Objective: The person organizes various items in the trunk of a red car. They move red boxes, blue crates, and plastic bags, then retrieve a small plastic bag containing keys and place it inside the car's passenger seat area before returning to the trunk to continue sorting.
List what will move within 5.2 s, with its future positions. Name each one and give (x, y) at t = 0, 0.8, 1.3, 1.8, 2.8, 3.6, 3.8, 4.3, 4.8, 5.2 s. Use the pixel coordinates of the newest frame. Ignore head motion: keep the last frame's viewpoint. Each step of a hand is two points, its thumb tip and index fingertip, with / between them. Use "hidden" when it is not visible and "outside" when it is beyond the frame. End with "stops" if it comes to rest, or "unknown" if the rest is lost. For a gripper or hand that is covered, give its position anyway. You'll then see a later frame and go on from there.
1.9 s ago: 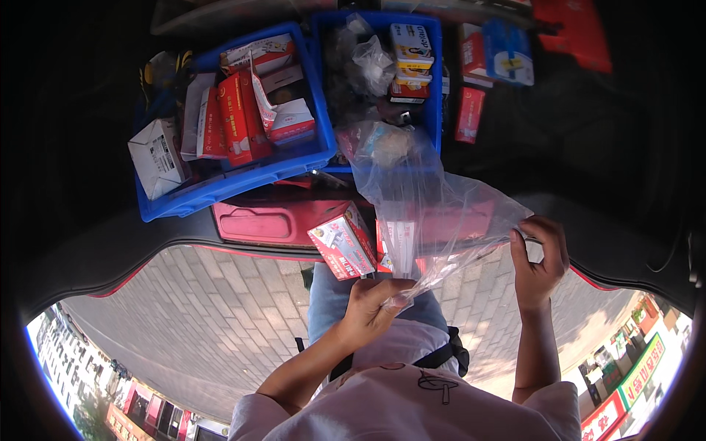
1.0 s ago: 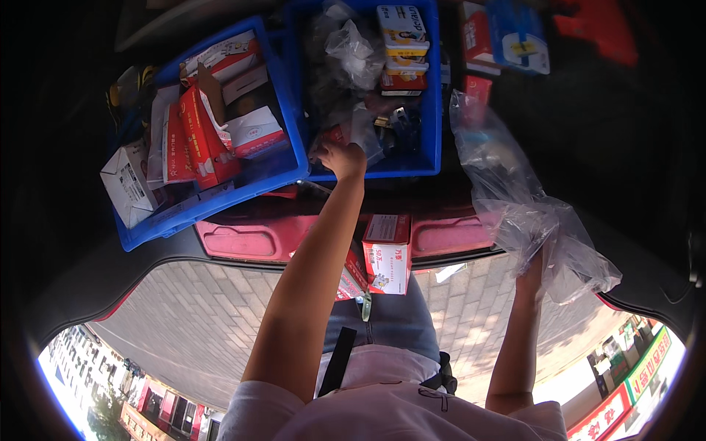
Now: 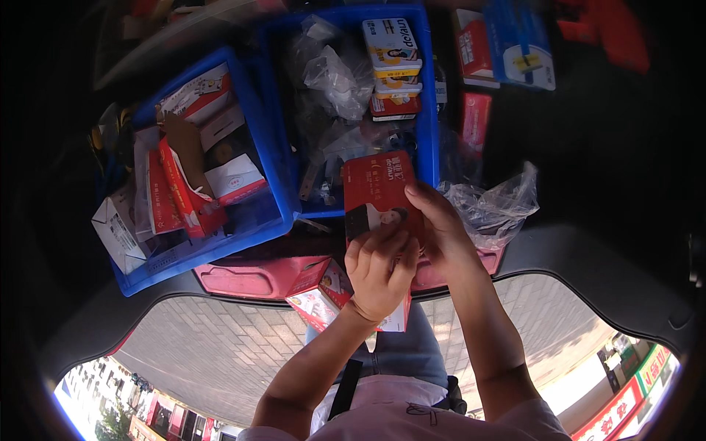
large clear plastic bag: (485, 201) (485, 201) (485, 201) (485, 201) (484, 207) (460, 234) (468, 222) (474, 198) (451, 194) (443, 190)
red tin box with a portrait: (381, 198) (401, 52) stops
brass lock cylinder with keys and pink tag: (376, 150) (376, 150) (426, 199) (476, 257) (463, 222) hidden hidden hidden hidden hidden
long brass lock cylinder with keys and tag: hidden hidden hidden hidden hidden (366, 166) (411, 152) (485, 252) (458, 224) (443, 210)
left hand: (409, 253)/(416, 243) (331, 157)/(328, 148) (373, 147)/(364, 145) (423, 240)/(430, 227) (450, 259)/(453, 251) (441, 269)/(440, 264) (437, 244)/(437, 240) (438, 230)/(442, 222) (438, 253)/(448, 238) (415, 230)/(425, 218)
right hand: (416, 182)/(399, 176) (394, 152)/(401, 140) (401, 171)/(401, 164) (475, 252)/(475, 220) (498, 239)/(492, 223) (389, 170)/(385, 167) (435, 180)/(438, 169) (526, 289)/(530, 283) (483, 231)/(482, 212) (444, 189)/(461, 176)

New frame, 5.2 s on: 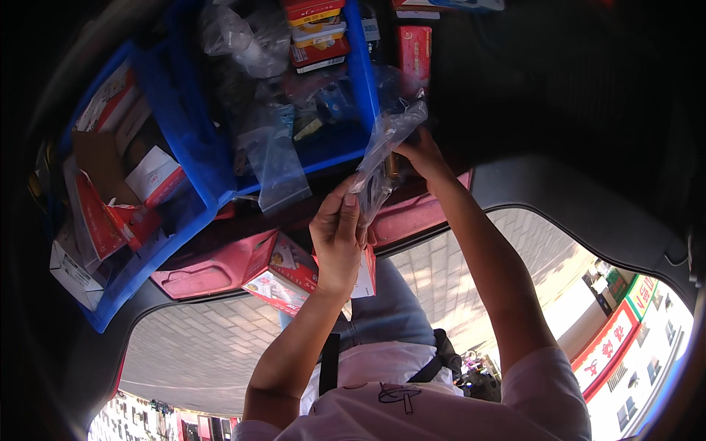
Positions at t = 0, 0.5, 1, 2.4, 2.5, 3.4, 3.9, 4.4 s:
large clear plastic bag: (388, 143) (408, 132) (433, 169) (396, 156) (395, 149) (422, 152) (405, 176) (489, 224)
long brass lock cylinder with keys and tag: (393, 165) (432, 161) (498, 260) hidden hidden hidden hidden hidden
brass lock cylinder with keys and blue card: hidden hidden hidden (329, 93) (330, 89) (454, 255) (378, 217) hidden
left hand: (356, 197)/(366, 180) (393, 148)/(386, 139) (441, 144)/(433, 150) (395, 264)/(400, 253) (391, 258)/(393, 249) (373, 173)/(384, 188) (333, 215)/(347, 225) outside
right hand: (388, 142)/(408, 124) (424, 136)/(422, 128) (498, 274)/(511, 231) (325, 98)/(333, 85) (326, 98)/(332, 87) (478, 311)/(443, 268) (446, 220)/(445, 207) (580, 371)/(577, 345)

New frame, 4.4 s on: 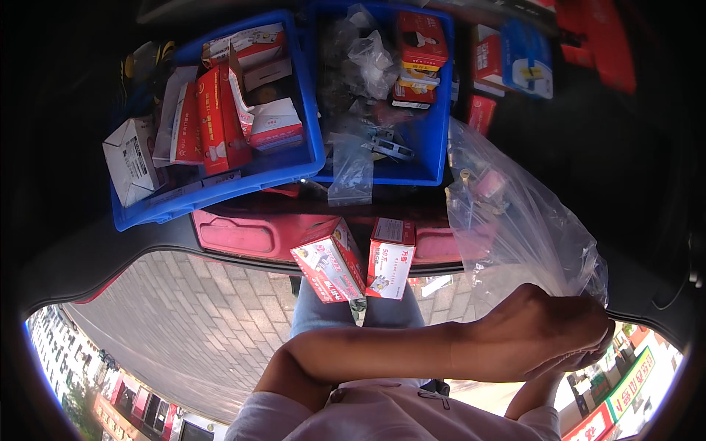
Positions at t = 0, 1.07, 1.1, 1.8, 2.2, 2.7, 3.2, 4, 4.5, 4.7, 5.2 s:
large clear plastic bag: (513, 226) (489, 181) (489, 182) (509, 168) (439, 145) (413, 158) (428, 170) (431, 171) (419, 167) (418, 159) (405, 161)
brass lock cylinder with keys and blue card: hidden (435, 116) (436, 114) (416, 113) (394, 116) hidden hidden hidden hidden hidden hidden
small clear zip bag: (350, 171) (348, 138) (344, 142) (305, 249) (415, 196) (380, 215) (385, 220) (385, 219) (385, 220) (381, 216) (375, 216)
blue lock body in plastic wrap: hidden hidden hidden hidden hidden hidden hidden hidden (352, 38) (350, 49) (381, 72)
left hand: (571, 351)/(579, 335) (348, 155)/(353, 147) (353, 162)/(358, 155) (298, 250)/(309, 215) (483, 161)/(469, 155) (438, 211)/(439, 210) (445, 212)/(438, 209) (440, 207)/(434, 204) (444, 209)/(436, 207) (439, 205)/(431, 204) (435, 202)/(430, 201)
right hand: (585, 323)/(578, 311) (585, 242)/(584, 236) (585, 243)/(584, 237) (621, 242)/(612, 198) (540, 160)/(537, 143) (343, 121)/(336, 113) (372, 99)/(361, 83) (364, 122)/(356, 114) (338, 47)/(355, 39) (348, 37)/(362, 35) (369, 63)/(386, 63)

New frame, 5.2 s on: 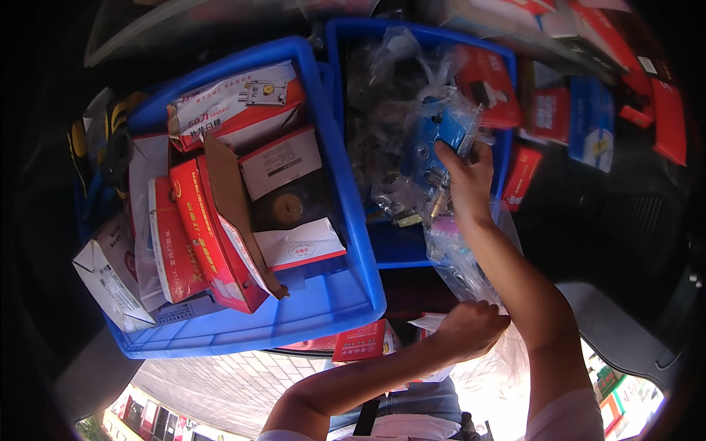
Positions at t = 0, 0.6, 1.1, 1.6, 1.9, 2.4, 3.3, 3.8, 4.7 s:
large clear plastic bag: (469, 270) (479, 273) (557, 337) (568, 372) (487, 308) (489, 270) (442, 227) (433, 261) (413, 402)
small clear zip bag: (428, 322) (428, 321) (483, 370) (479, 424) (375, 391) (422, 359) (468, 272) (429, 312) outside
blue lock body in plastic wrap: (439, 138) (405, 84) (410, 89) (410, 89) (410, 89) (410, 89) (410, 89) (410, 89) hidden
left hand: (501, 328)/(495, 324) (499, 323)/(496, 321) (542, 387)/(545, 382) (547, 429)/(559, 423) (448, 354)/(462, 338) (498, 334)/(507, 321) (478, 245)/(470, 232) (482, 283)/(483, 269) outside/(326, 423)
right hand: (437, 142)/(454, 134) (410, 116)/(410, 81) (522, 325)/(536, 301) (527, 355)/(543, 322) (441, 302)/(449, 266) (478, 297)/(468, 279) (472, 230)/(474, 215) (525, 322)/(528, 298) (412, 423)/(383, 433)

